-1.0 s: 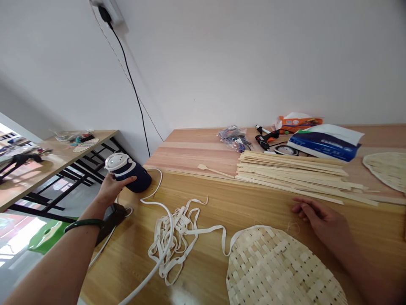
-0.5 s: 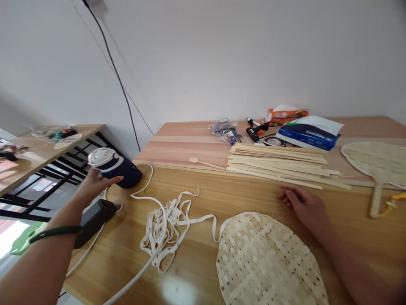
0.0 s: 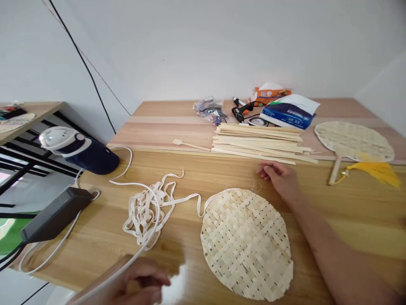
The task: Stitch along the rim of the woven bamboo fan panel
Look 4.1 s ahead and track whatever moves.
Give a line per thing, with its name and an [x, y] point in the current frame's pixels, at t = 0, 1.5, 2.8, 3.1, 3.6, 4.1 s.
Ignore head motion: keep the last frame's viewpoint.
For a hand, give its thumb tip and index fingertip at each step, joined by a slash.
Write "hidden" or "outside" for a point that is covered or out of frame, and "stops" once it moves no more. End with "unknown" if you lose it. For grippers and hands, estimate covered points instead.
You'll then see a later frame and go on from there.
woven bamboo fan panel: [247, 243] [247, 243] [247, 243] [246, 241] [248, 242] [236, 241]
left hand: [174, 282]/[177, 278] [227, 195]/[224, 176] [209, 192]/[212, 188] [221, 198]/[222, 192] [221, 184]/[228, 185] [225, 191]/[229, 190]
right hand: [263, 167]/[258, 165] [261, 169]/[255, 168] [255, 172]/[250, 172] [239, 187]/[234, 185] [242, 187]/[243, 193] [236, 187]/[239, 194]

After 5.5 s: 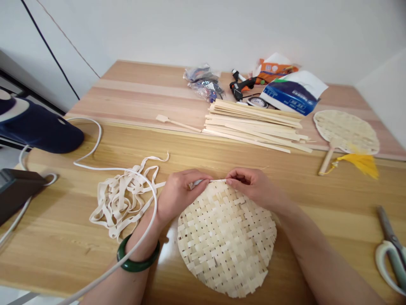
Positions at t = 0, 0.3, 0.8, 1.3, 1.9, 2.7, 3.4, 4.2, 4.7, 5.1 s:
woven bamboo fan panel: [226, 237] [226, 237] [226, 237] [226, 237] [222, 236] [222, 238] [225, 238] [223, 245] [226, 247] [226, 242]
white fabric edging tape: [121, 201] [121, 201] [121, 200] [122, 200] [120, 201] [121, 200] [120, 201] [114, 206] [119, 204] [121, 203]
sewing needle with thread: hidden hidden hidden hidden hidden hidden [223, 179] [272, 180] [250, 181] [238, 182]
left hand: [208, 181]/[214, 182] [208, 182]/[215, 183] [208, 185]/[216, 184] [209, 186]/[215, 186] [215, 183]/[214, 179] [217, 184]/[220, 189] [220, 184]/[220, 189] [220, 186]/[220, 196] [222, 188]/[222, 196] [220, 186]/[220, 196]
right hand: [226, 180]/[227, 186] [226, 180]/[227, 187] [226, 180]/[226, 187] [225, 181]/[226, 187] [224, 181]/[223, 186] [222, 182]/[222, 187] [224, 184]/[220, 177] [312, 156]/[301, 158] unknown

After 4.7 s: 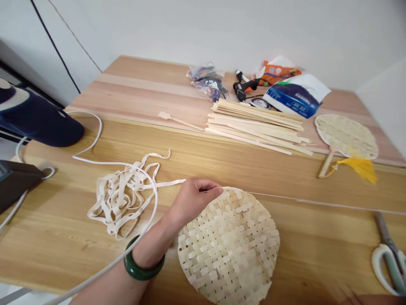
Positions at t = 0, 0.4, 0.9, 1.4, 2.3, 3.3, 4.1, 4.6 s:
woven bamboo fan panel: [228, 246] [227, 241] [226, 238] [226, 238] [226, 240] [223, 238] [225, 229] [226, 233]
sewing needle with thread: [253, 181] [240, 181] [226, 181] [228, 183] [228, 184] [226, 184] [242, 170] hidden
left hand: [224, 188]/[224, 195] [222, 185]/[222, 195] [221, 184]/[221, 191] [221, 184]/[222, 190] [221, 184]/[222, 192] [224, 188]/[226, 195] [217, 179]/[217, 186] unknown

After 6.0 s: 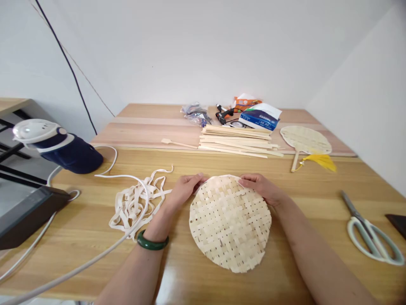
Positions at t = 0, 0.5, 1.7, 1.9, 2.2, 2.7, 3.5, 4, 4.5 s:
woven bamboo fan panel: [230, 223] [230, 222] [226, 229] [223, 232] [222, 233] [220, 234] [223, 234] [225, 234] [226, 243]
white fabric edging tape: [134, 206] [137, 204] [142, 202] [142, 202] [142, 203] [142, 203] [145, 201] stops
left hand: [206, 173]/[211, 183] [205, 177]/[210, 179] [211, 177]/[213, 174] [214, 180]/[215, 185] [215, 182]/[214, 190] [217, 186]/[217, 191] [218, 187]/[217, 194] [219, 187]/[218, 194] [224, 192]/[224, 198]
right hand: [237, 182]/[238, 187] [238, 182]/[240, 188] [233, 186]/[237, 194] [230, 188]/[235, 196] [228, 189]/[233, 197] [228, 186]/[228, 185] [227, 188]/[230, 194] [229, 184]/[230, 178] [235, 184]/[224, 184]

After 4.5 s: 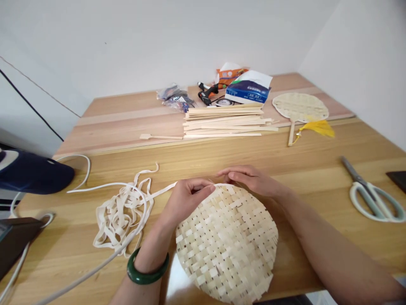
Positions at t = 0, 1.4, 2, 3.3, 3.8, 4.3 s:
woven bamboo fan panel: [226, 243] [217, 226] [230, 245] hidden hidden [226, 225]
white fabric edging tape: [121, 218] [114, 222] [114, 223] hidden hidden [112, 225]
left hand: [217, 186]/[219, 192] [201, 175]/[202, 180] [212, 184]/[209, 191] unknown

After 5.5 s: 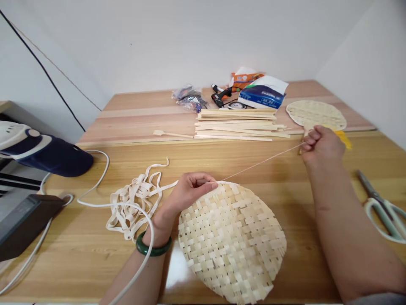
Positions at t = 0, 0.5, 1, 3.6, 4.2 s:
woven bamboo fan panel: [232, 241] [228, 235] [228, 235] [229, 228] [227, 229]
left hand: [219, 185]/[216, 190] [217, 181]/[214, 187] [217, 182]/[215, 187] [214, 176]/[214, 178] [212, 174]/[215, 177]
right hand: [310, 130]/[321, 131] [220, 170]/[212, 172] [221, 175]/[221, 183] unknown

